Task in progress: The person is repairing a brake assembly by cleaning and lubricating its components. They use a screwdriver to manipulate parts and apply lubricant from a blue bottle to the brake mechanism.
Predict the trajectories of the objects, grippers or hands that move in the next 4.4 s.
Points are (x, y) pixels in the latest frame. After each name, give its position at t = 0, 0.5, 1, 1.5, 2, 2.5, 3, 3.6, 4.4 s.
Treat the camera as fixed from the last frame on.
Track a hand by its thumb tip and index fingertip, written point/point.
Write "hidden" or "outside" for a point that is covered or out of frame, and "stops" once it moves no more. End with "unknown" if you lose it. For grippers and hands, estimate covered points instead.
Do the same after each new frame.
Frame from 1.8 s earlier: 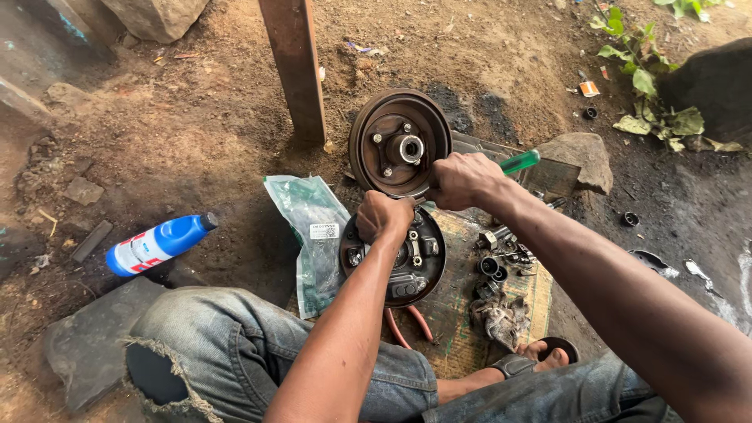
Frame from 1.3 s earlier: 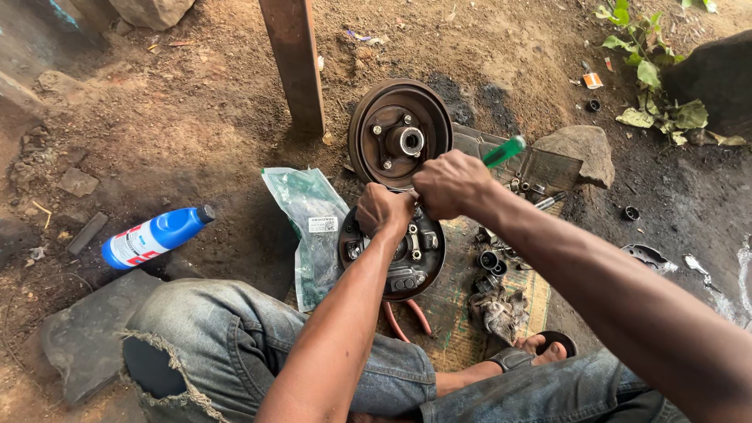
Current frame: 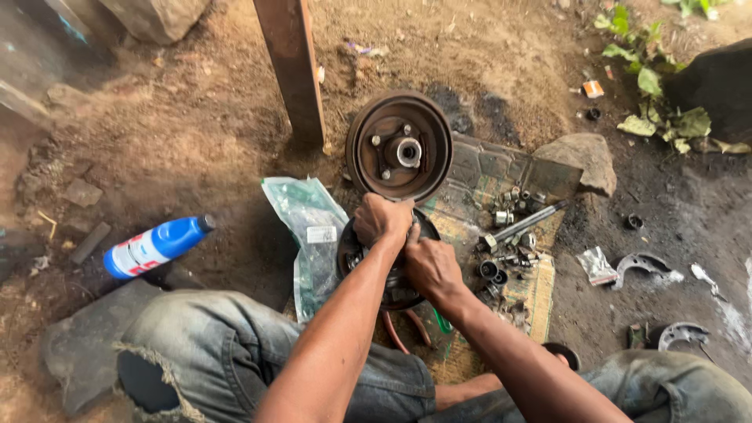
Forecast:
green-handled screwdriver: (438, 310) (447, 300) (439, 263) (487, 301) (508, 311) (527, 320) (528, 318) (527, 286) (526, 253)
dirty rag: (513, 315) (513, 315) (513, 315) (513, 315) (513, 315) (484, 312) (468, 311) (454, 311) (457, 322)
small metal brake piston: hidden hidden hidden (450, 237) (424, 232) (450, 258) (446, 265) (444, 264) (429, 238)
left hand: (414, 199)/(392, 208) (409, 199)/(388, 207) (396, 200)/(394, 222) (458, 248)/(454, 227) (427, 215)/(428, 229) (462, 279)/(454, 263) (464, 292)/(447, 262) (465, 289)/(459, 272) (448, 235)/(442, 250)
right hand: (412, 242)/(420, 222) (423, 255)/(422, 248) (416, 203)/(420, 217) (467, 242)/(457, 252) (504, 287)/(536, 293) (486, 305)/(482, 300) (469, 285)/(471, 288) (462, 329)/(466, 310) (516, 283)/(531, 268)

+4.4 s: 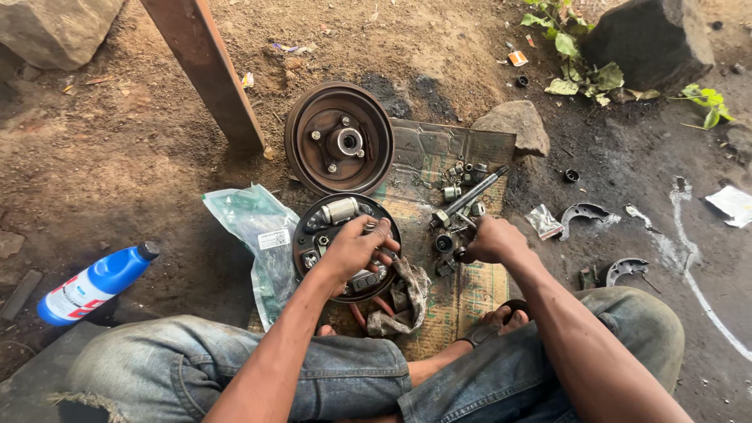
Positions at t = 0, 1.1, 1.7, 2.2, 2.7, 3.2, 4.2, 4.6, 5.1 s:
green-handled screwdriver: (472, 226) (462, 264) (472, 259) (467, 257) (451, 227) (459, 260) (464, 290) (451, 302) (450, 294)
small metal brake piston: (372, 227) (375, 223) (384, 219) (404, 238) (400, 238) (397, 237) (390, 233) stops
black rubber seal ring: hidden (413, 245) (427, 225) (422, 237) (416, 242) (400, 235) (393, 232) stops
left hand: (389, 220)/(388, 236) (407, 244)/(389, 232) (402, 226)/(395, 224) (420, 249)/(414, 232) (427, 271)/(400, 245) (397, 242)/(388, 242) (393, 235)/(377, 229) stops
right hand: (467, 256)/(479, 238) (417, 248)/(419, 241) (432, 225)/(424, 221) (423, 238)/(417, 231) (420, 243)/(424, 230) (414, 243)/(412, 236) (410, 256)/(403, 243) (403, 252)/(396, 246) (404, 249)/(407, 246)

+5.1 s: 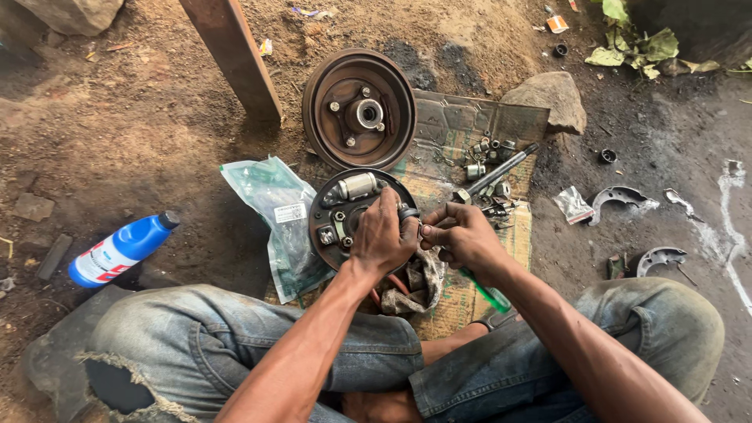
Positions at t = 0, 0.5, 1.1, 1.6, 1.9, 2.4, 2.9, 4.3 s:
green-handled screwdriver: (470, 276) (451, 234) (443, 236) (443, 231) (446, 234) (510, 185) (477, 238) (459, 194)
small metal brake piston: (409, 216) (415, 232) (407, 225) (408, 224) (421, 237) (416, 226) (410, 214) (382, 204)
black rubber seal ring: (411, 214) (419, 230) (409, 224) (411, 222) (413, 220) (415, 217) (417, 214) hidden
left hand: (411, 216)/(397, 203) (415, 240)/(410, 234) (411, 227)/(408, 227) (413, 227)/(411, 235) (423, 244)/(412, 255) (431, 263)/(421, 269) (401, 190)/(424, 226) (404, 192)/(398, 192)
right hand: (423, 228)/(427, 225) (441, 239)/(440, 235) (431, 238)/(430, 234) (435, 237)/(431, 229) (450, 244)/(447, 237) (467, 225)/(458, 238) (426, 219)/(422, 209) (444, 215)/(452, 215)

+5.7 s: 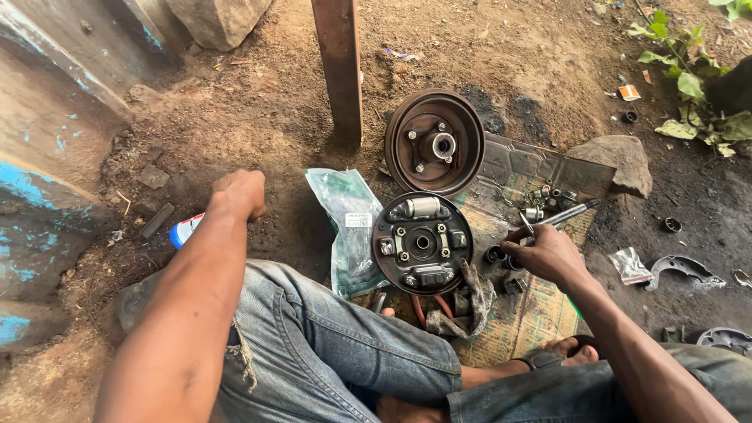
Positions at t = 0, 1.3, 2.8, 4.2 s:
green-handled screwdriver: (543, 249) (538, 289) (526, 283) (608, 193)
blue brake fluid bottle: (196, 228) (481, 265) (469, 235) (475, 235)
black bottle cap: hidden (506, 221) (529, 296) (521, 309)
left hand: (254, 212)/(252, 199) (505, 231)/(492, 221) (468, 253)/(478, 221) (480, 256)/(485, 226)
right hand: (504, 247)/(509, 244) (484, 259)/(488, 266) (519, 292)/(528, 315) (571, 190)/(546, 203)

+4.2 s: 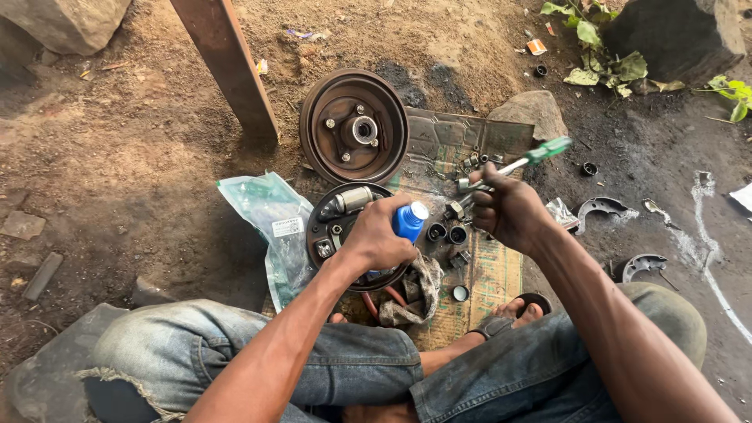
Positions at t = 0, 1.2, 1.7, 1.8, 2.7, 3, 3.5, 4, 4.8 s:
green-handled screwdriver: (523, 161) (497, 167) (440, 259) (442, 256) (457, 183) (451, 188) (446, 191) stops
blue brake fluid bottle: (396, 233) (401, 233) (392, 227) (395, 227) (359, 230) stops
black bottle cap: (459, 293) (459, 293) (465, 297) (464, 296) (433, 241) stops
left hand: (412, 247)/(413, 214) (412, 237)/(412, 223) (400, 234)/(393, 222) (400, 235)/(393, 224) (394, 242)/(399, 227) stops
right hand: (489, 163)/(469, 180) (477, 223)/(482, 204) (473, 290)/(466, 274) (470, 284)/(466, 271) (429, 254)/(447, 220) (427, 256)/(449, 224) (425, 260)/(451, 230) stops

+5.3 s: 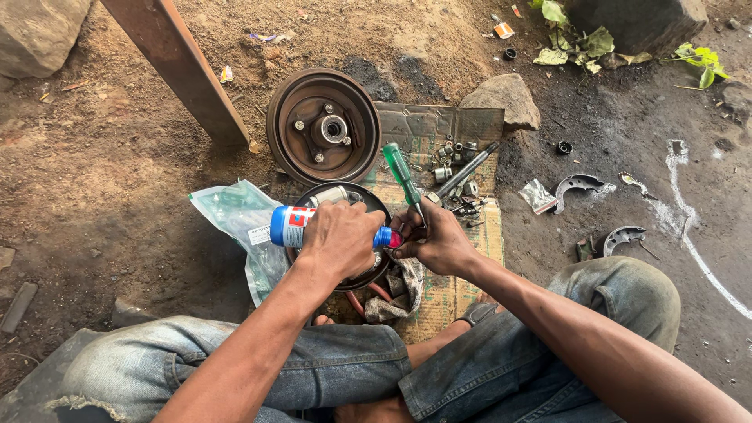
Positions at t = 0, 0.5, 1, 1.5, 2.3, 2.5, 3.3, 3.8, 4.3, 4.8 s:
green-handled screwdriver: (407, 186) (408, 183) (431, 165) (457, 153) (454, 195) (451, 196) (583, 130) (577, 126) (573, 121) (608, 105)
blue brake fluid bottle: (327, 230) (326, 229) (341, 231) (360, 214) (352, 212) (355, 213) (532, 193) (526, 153) stops
black bottle cap: (394, 240) (393, 237) (405, 223) (442, 210) (454, 234) stops
left hand: (362, 236)/(365, 230) (360, 237)/(366, 226) (364, 241)/(372, 218) (377, 226)/(374, 196) (367, 222)/(361, 199) (369, 224)/(366, 201) (563, 211)/(541, 171) (549, 160)/(530, 132) (540, 168)/(526, 129) (480, 169)/(474, 157)
right hand: (397, 254)/(417, 225) (398, 251)/(416, 223) (406, 239)/(421, 204) (448, 223)/(453, 187) (456, 241)/(463, 217) (453, 239)/(458, 214) (563, 141)/(578, 161) (563, 136)/(566, 153) (559, 156)/(562, 152) (583, 123)/(581, 146)

